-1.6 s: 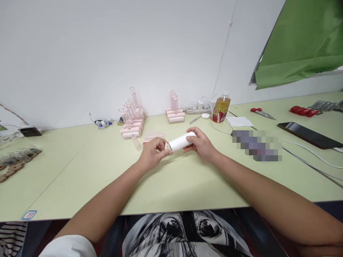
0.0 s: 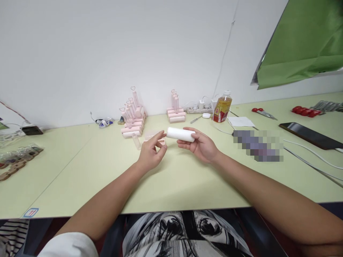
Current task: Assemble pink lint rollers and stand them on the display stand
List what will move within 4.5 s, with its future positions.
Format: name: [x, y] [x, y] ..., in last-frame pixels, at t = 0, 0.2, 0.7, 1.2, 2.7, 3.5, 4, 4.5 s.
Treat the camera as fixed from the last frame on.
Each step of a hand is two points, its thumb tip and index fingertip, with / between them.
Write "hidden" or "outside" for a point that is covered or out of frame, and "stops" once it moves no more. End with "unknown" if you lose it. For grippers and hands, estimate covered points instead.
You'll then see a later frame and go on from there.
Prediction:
white lint roll: [181, 134] [180, 133] [187, 137] [183, 141] [184, 139] [184, 139] [188, 137] [188, 138]
pink lint roller frame: [161, 142] [161, 142] [161, 142] hidden [172, 152] [174, 150] [182, 132] [181, 133]
left hand: [165, 146]/[164, 131] [165, 146]/[162, 129] [148, 138]/[153, 135] [158, 149]/[167, 145] [171, 150]/[169, 144] [177, 160]/[170, 164] [173, 150]/[174, 147] [174, 150]/[175, 148]
right hand: [190, 133]/[185, 129] [194, 128]/[183, 125] [195, 129]/[183, 132] [183, 139]/[179, 135] [185, 138]/[182, 133] [190, 129]/[181, 136] [197, 123]/[176, 138] [198, 124]/[175, 138]

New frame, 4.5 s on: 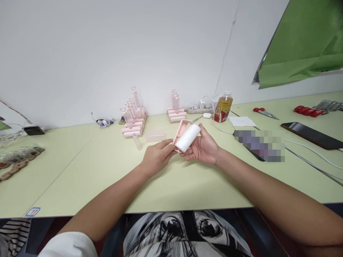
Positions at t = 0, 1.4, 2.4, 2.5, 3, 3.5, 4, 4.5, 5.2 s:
white lint roll: [188, 138] [182, 155] [181, 156] [181, 156] [179, 156] [178, 158] [184, 142] [183, 141] [187, 140]
pink lint roller frame: [181, 133] [177, 163] [177, 165] [177, 165] [175, 166] [175, 167] [177, 146] [180, 148] [184, 146]
left hand: [175, 150]/[175, 148] [174, 147]/[177, 142] [172, 144]/[171, 149] [172, 144]/[171, 149] [177, 155]/[173, 144] [178, 158]/[173, 150] [152, 131]/[151, 139] [159, 158]/[157, 156] [138, 136]/[138, 136]
right hand: [198, 124]/[176, 138] [178, 142]/[171, 147] [183, 166]/[170, 147] [183, 167]/[170, 147] [179, 169]/[172, 138] [179, 171]/[170, 141] [181, 145]/[179, 132] [181, 146]/[183, 134] [186, 143]/[189, 132]

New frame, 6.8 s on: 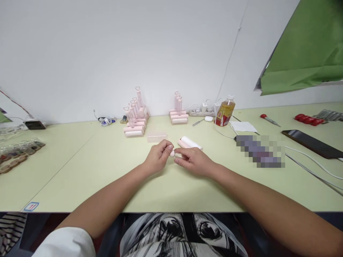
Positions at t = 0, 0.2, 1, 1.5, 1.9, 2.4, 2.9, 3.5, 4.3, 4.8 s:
white lint roll: [191, 143] [191, 143] [191, 143] [188, 142] [194, 134] [199, 136] [197, 138] [195, 140] [190, 123] [172, 143]
pink lint roller frame: [184, 145] [184, 145] [184, 145] [189, 149] [189, 139] [192, 137] [189, 140] [188, 142] [190, 131] [178, 148]
clear pink handle tube: [176, 153] [176, 155] [177, 160] [175, 147] [174, 139] [173, 138] [173, 141] [173, 143] [193, 150] [192, 158]
pink heart-loop handle cap: [172, 153] [172, 154] [174, 159] [163, 147] [160, 141] [158, 140] [159, 142] [160, 143] [196, 164] [205, 171]
left hand: [172, 147]/[172, 150] [173, 146]/[172, 152] [176, 151]/[176, 156] [166, 139]/[167, 143] [160, 134]/[161, 138] [158, 134]/[159, 137] [159, 136]/[161, 140] [161, 138]/[161, 142] [158, 141]/[158, 130] [159, 133]/[160, 130]
right hand: [176, 160]/[173, 156] [175, 162]/[173, 157] [174, 165]/[176, 164] [191, 141]/[190, 136] [191, 141]/[189, 130] [194, 139]/[191, 129] [191, 141]/[190, 131] [189, 142]/[188, 133] [185, 141]/[188, 141] [178, 152]/[182, 156]

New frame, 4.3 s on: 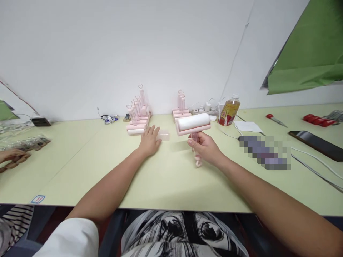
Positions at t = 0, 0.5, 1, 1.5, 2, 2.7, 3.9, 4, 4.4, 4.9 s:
white lint roll: [193, 121] [174, 141] [175, 142] hidden hidden hidden hidden hidden hidden hidden
pink lint roller frame: [193, 130] [180, 146] [179, 147] [172, 145] [171, 139] [166, 105] [159, 115] [158, 115] [159, 112] [159, 112]
clear pink handle tube: [196, 148] [194, 157] [192, 159] [181, 142] [177, 125] [170, 92] [159, 105] [159, 106] hidden hidden
pink heart-loop handle cap: [198, 163] [208, 170] [206, 173] [191, 140] [179, 114] [173, 81] [158, 96] [158, 96] hidden hidden
clear pink roller cover: [162, 135] [165, 132] [174, 142] [169, 143] [169, 142] [165, 108] [158, 117] [158, 117] [161, 113] hidden
assembled pink lint roller: [144, 105] [144, 105] [144, 105] [144, 105] [144, 105] [151, 100] [158, 104] stops
assembled pink lint roller: [137, 124] [137, 124] [137, 124] [137, 124] [137, 124] [137, 124] [137, 124] [137, 122] [157, 123] [158, 117]
left hand: [160, 139]/[160, 129] [162, 131]/[162, 128] [175, 143]/[177, 136] [173, 144]/[170, 145] [156, 107]/[152, 109] [151, 88]/[148, 87] [137, 114]/[136, 106] [136, 115]/[136, 106] [152, 104]/[153, 105] [156, 99]/[157, 96]
right hand: [188, 140]/[190, 140] [181, 151]/[185, 154] [179, 152]/[186, 157] [182, 146]/[180, 138] [174, 131]/[176, 132] [167, 99]/[170, 100] [159, 111]/[160, 109] [161, 111]/[161, 109] [183, 117]/[181, 118] [186, 119]/[185, 118]

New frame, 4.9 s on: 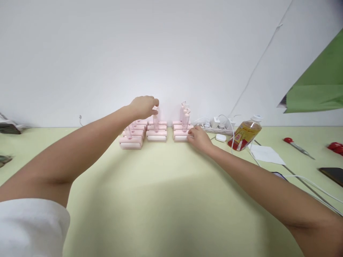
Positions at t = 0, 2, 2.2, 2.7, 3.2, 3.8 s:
assembled pink lint roller: [131, 141] [131, 141] [137, 142] [136, 129] [148, 118] [143, 117]
left hand: [155, 112]/[156, 107] [118, 120]/[123, 118] [132, 131]/[133, 125] [137, 96]/[133, 99] [146, 96]/[143, 98] [143, 96]/[140, 98]
right hand: [189, 137]/[188, 135] [188, 121]/[189, 119] [188, 124]/[191, 121] [187, 128]/[188, 124] [185, 131]/[186, 126] [177, 124]/[177, 123]

